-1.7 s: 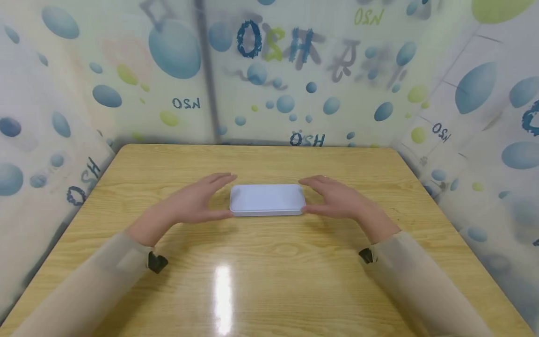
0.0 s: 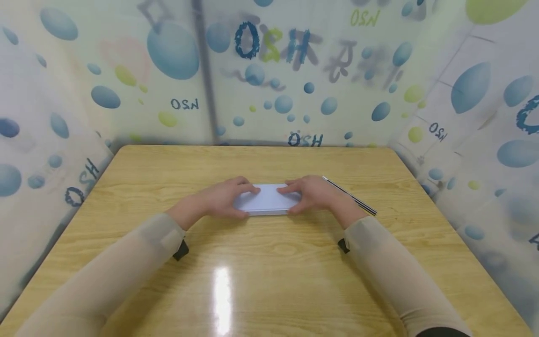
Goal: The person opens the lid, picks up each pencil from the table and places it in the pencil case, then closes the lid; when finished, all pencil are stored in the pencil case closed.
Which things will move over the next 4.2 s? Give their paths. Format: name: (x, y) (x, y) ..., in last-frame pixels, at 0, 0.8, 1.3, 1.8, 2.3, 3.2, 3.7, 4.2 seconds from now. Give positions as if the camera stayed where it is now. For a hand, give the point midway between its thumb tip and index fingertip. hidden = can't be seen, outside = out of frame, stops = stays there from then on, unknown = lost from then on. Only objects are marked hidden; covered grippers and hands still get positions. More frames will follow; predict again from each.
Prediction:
light blue pencil case: (267, 199) (267, 199) (264, 199) (264, 199) (264, 198) (264, 196) (263, 192) (263, 187)
left hand: (250, 204) (248, 203) (239, 204) (235, 201) (234, 192) (233, 180) (231, 169) (229, 165)
right hand: (278, 201) (278, 200) (278, 200) (290, 192) (299, 196) (288, 204) stops

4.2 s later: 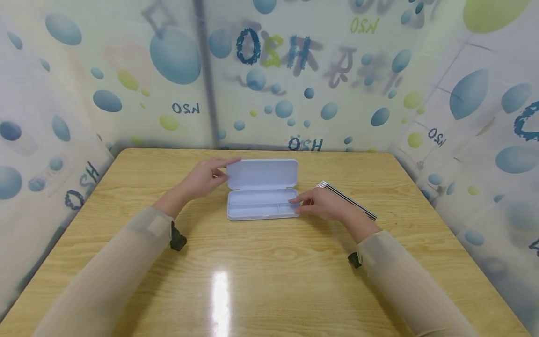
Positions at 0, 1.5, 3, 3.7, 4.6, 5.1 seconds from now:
light blue pencil case: (263, 191) (258, 191) (253, 190) stops
left hand: (229, 168) (223, 174) (220, 188) (226, 207) stops
right hand: (289, 208) (285, 204) (281, 198) (281, 197) (279, 196) (285, 193)

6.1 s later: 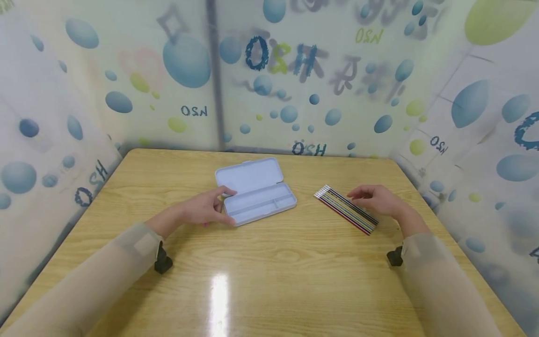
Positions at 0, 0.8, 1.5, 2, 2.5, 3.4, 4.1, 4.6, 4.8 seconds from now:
dark striped pencil with white eraser: (353, 203) (353, 203) (354, 202) (355, 201) (355, 199) (359, 189) (342, 184) (324, 181) (318, 181)
right hand: (346, 199) (344, 198) (343, 198) (345, 197) (345, 196) (353, 188) (337, 185) (321, 183) (315, 183)

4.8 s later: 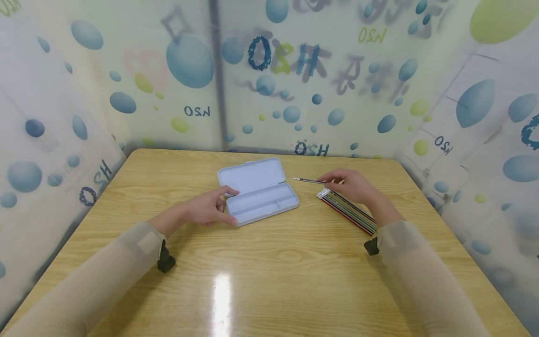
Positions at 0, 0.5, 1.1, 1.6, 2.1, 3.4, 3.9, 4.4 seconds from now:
dark striped pencil with white eraser: (320, 182) (306, 183) (286, 181) (270, 189) (263, 196) (262, 202) stops
right hand: (318, 183) (303, 183) (288, 181) (275, 188) (267, 193) (261, 195) (285, 195) (311, 198)

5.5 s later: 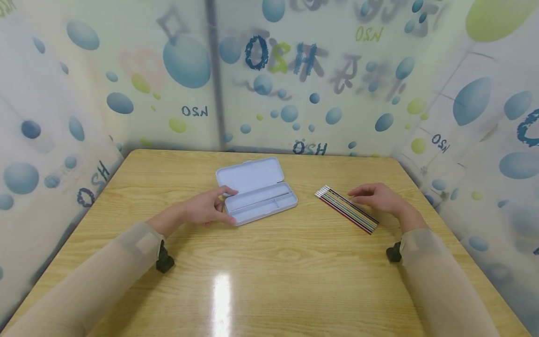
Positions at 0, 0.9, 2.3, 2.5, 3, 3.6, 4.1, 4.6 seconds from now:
dark striped pencil with white eraser: (352, 204) (352, 204) (358, 199) (360, 195) (352, 185) (327, 184) (306, 186) (288, 189)
right hand: (346, 197) (346, 199) (349, 196) (352, 193) (346, 184) (321, 185) (301, 187) (286, 188)

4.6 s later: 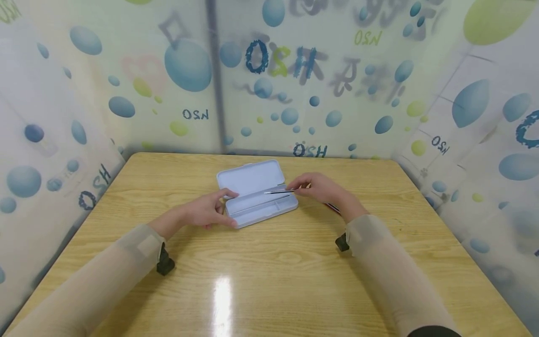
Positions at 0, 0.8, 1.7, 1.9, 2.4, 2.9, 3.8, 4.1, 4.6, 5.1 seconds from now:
dark striped pencil with white eraser: (288, 191) (270, 197) (260, 203) stops
right hand: (286, 190) (266, 196) (254, 200) (252, 200) (250, 201) (257, 196) (310, 192) (327, 193) (342, 197) (343, 199)

